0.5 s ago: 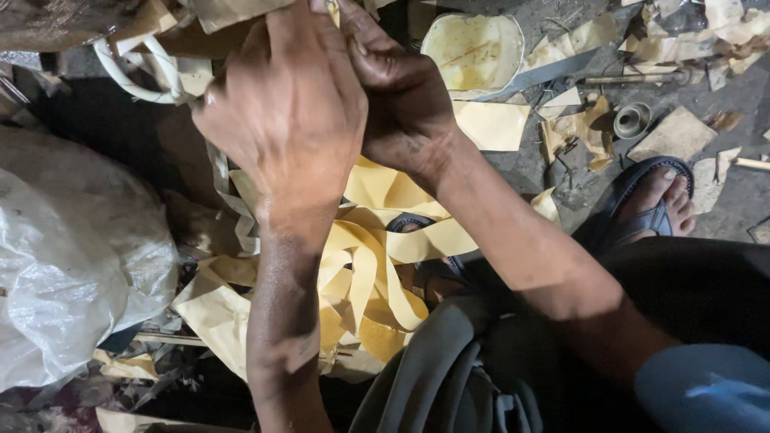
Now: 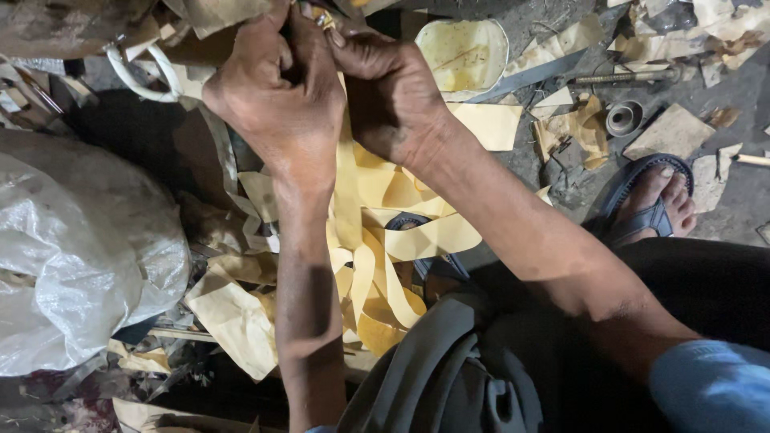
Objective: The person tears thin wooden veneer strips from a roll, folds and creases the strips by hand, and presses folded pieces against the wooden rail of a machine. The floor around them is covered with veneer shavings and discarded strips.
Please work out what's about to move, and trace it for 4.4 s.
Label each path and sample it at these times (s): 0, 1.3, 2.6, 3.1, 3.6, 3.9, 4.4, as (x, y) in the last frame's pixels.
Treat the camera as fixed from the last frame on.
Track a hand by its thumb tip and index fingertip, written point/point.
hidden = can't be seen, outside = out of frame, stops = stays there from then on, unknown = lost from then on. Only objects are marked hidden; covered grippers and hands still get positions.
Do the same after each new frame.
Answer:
short yellow veneer strip: (344, 156) (419, 90) (443, 44) outside outside outside outside
left hand: (298, 15)/outside (341, 6)/outside (345, 6)/outside outside (346, 17)/outside outside outside
right hand: (337, 40)/(309, 22) (386, 13)/(386, 2) outside (376, 14)/outside outside outside outside

